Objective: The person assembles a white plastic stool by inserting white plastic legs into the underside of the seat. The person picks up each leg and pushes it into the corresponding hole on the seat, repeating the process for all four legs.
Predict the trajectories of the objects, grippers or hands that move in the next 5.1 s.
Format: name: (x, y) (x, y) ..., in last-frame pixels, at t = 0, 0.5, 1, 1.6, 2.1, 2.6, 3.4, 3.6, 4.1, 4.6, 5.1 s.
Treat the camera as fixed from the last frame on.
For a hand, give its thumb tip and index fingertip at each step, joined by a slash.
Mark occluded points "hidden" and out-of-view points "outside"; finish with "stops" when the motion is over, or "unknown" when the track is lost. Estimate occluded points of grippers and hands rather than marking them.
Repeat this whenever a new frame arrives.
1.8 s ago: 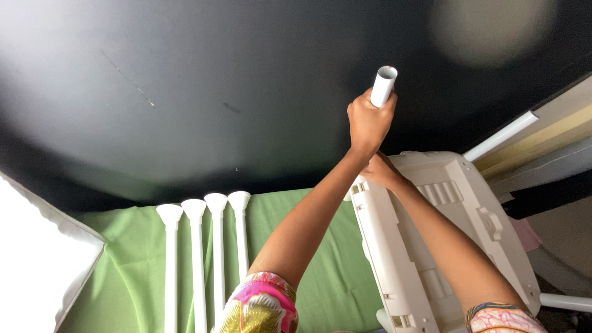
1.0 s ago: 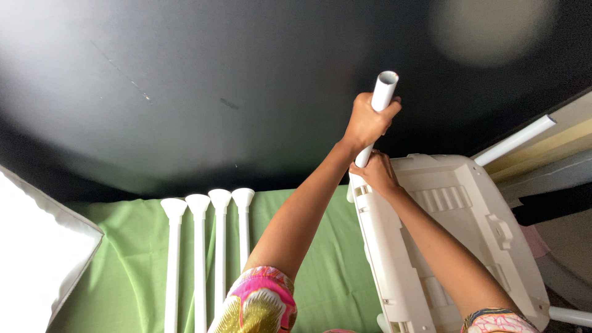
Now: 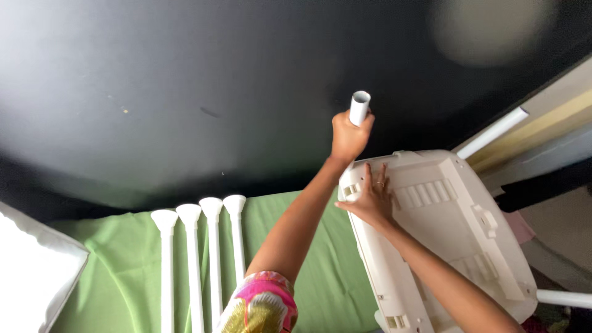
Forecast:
cream plastic seat: (437, 239) (442, 240) (442, 240) (438, 247) (449, 244) (443, 247) (438, 237) (437, 240) (435, 249) (439, 239) (436, 242)
left hand: (370, 116)/(368, 125) (372, 122)/(367, 129) (369, 122)/(365, 129) (374, 128)/(361, 137) (367, 125)/(367, 129) (381, 121)/(369, 139) (368, 144)/(358, 148) (365, 145)/(362, 148) (379, 129)/(357, 134) (371, 123)/(355, 136) (376, 136)/(367, 142)
right hand: (342, 203)/(368, 164) (346, 209)/(370, 165) (345, 209)/(367, 164) (343, 208)/(368, 164) (348, 209)/(371, 163) (348, 211)/(370, 166) (348, 215)/(367, 170) (348, 216)/(367, 169) (345, 214)/(365, 168) (345, 208)/(382, 169) (345, 208)/(381, 168)

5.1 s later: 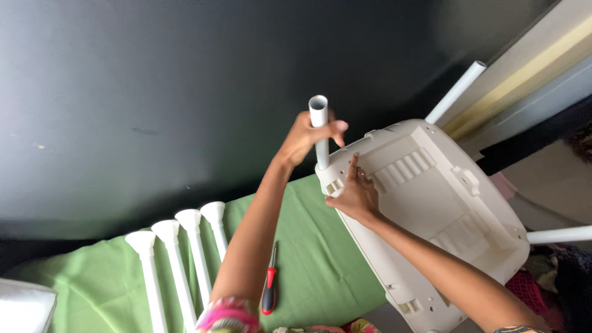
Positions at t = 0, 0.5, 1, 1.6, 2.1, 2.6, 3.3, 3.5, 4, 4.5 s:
white leg with flared foot: (221, 245) (221, 245) (221, 245) (221, 245) (221, 245) (221, 245) (221, 245) (221, 245) outside outside
left hand: (346, 126)/(339, 134) (333, 121)/(330, 132) (339, 131)/(327, 139) (335, 148)/(302, 125) (362, 207)/(330, 190) (355, 199)/(331, 181) (243, 262)/(243, 255) (221, 308)/(217, 299) (245, 310)/(240, 313) (266, 308)/(264, 307)
right hand: (329, 202)/(359, 154) (330, 202)/(359, 157) (330, 203)/(359, 155) (330, 195)/(360, 154) (358, 190)/(358, 170) (371, 231)/(372, 205) (378, 246)/(378, 224) (395, 263)/(389, 238) (413, 284)/(403, 258) (448, 312)/(445, 292)

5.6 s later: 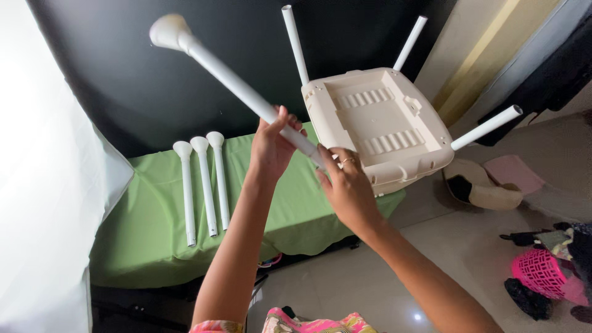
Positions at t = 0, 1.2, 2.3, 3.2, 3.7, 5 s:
white leg with flared foot: (245, 93) (345, 66) (347, 69) (352, 73) (345, 75) (350, 82)
left hand: (283, 110)/(280, 112) (370, 101)/(354, 94) (370, 121)/(358, 105) (371, 119)/(357, 110) (370, 129)/(355, 118) (353, 154)/(350, 134)
right hand: (321, 174)/(323, 148) (345, 150)/(351, 149) (344, 146)/(349, 152) (342, 159)/(348, 154) (339, 166)/(348, 151) (345, 164)/(346, 154)

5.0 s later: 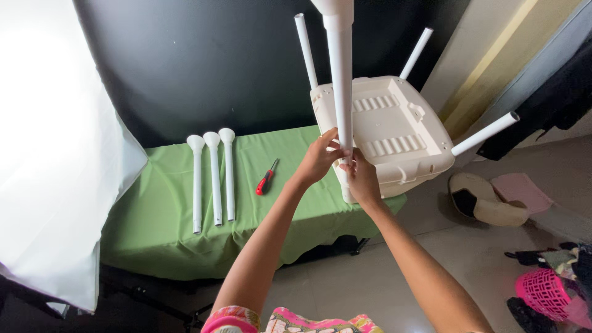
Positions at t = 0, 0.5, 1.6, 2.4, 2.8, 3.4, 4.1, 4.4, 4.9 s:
white leg with flared foot: (342, 79) (339, 97) stops
white leg with flared foot: (229, 174) (229, 174) (249, 157) (400, 248) (482, 201) (546, 38) (515, 34) (479, 56) (493, 52)
left hand: (349, 151)/(348, 132) (328, 153)/(324, 136) (282, 191)/(284, 189) (417, 248)/(413, 251) (467, 226)/(450, 206) (498, 98)/(483, 81) (486, 73)/(465, 61) (476, 79)/(457, 69) (492, 80)/(482, 67)
right hand: (342, 162)/(345, 153) (338, 175)/(343, 158) (356, 195)/(363, 188) (447, 271)/(434, 275) (495, 262)/(474, 257) (506, 131)/(491, 125) (493, 108)/(465, 110) (478, 113)/(455, 114) (479, 116)/(463, 110)

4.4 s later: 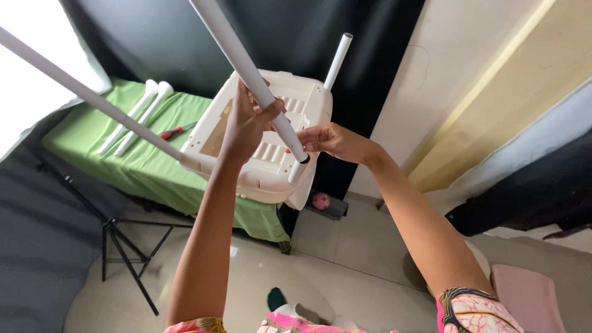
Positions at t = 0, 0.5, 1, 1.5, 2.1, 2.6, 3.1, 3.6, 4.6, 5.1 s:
white leg with flared foot: (245, 69) (268, 70) (290, 68) (333, 67) (334, 59) (347, 56) (333, 61) (328, 62) (351, 70) (345, 104)
left hand: (279, 102)/(265, 83) (294, 109)/(285, 89) (310, 109)/(301, 94) (326, 130)/(318, 103) (329, 116)/(316, 76) (332, 121)/(321, 82) (329, 123)/(307, 92) (322, 135)/(322, 120) (339, 143)/(319, 102) (179, 165)/(177, 152)
right hand: (305, 148)/(291, 142) (303, 152)/(291, 138) (309, 152)/(300, 142) (312, 151)/(308, 143) (311, 144)/(307, 133) (313, 146)/(306, 135) (304, 165)/(300, 147) (301, 162)/(299, 154) (306, 186)/(307, 184) (195, 196)/(198, 191)

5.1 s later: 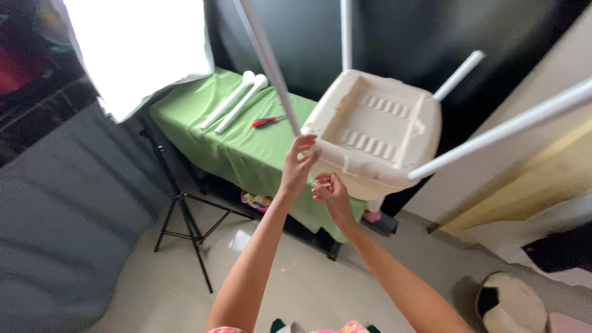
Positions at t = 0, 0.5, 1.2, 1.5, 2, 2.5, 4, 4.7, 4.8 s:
white leg with flared foot: (241, 104) (241, 104) (241, 104) (237, 109) (241, 114) (244, 89) outside outside outside
left hand: (320, 150)/(316, 138) (231, 156)/(232, 151) (219, 141)/(218, 135) (227, 146)/(223, 135) (238, 144)/(235, 147) (252, 125)/(255, 129) outside outside outside
right hand: (316, 183)/(317, 178) (257, 160)/(259, 157) (245, 134)/(248, 132) (251, 138)/(255, 138) (259, 148)/(263, 147) (249, 130)/(255, 135) (352, 21)/(364, 12) (351, 22)/(358, 21) (351, 23)/(359, 22)

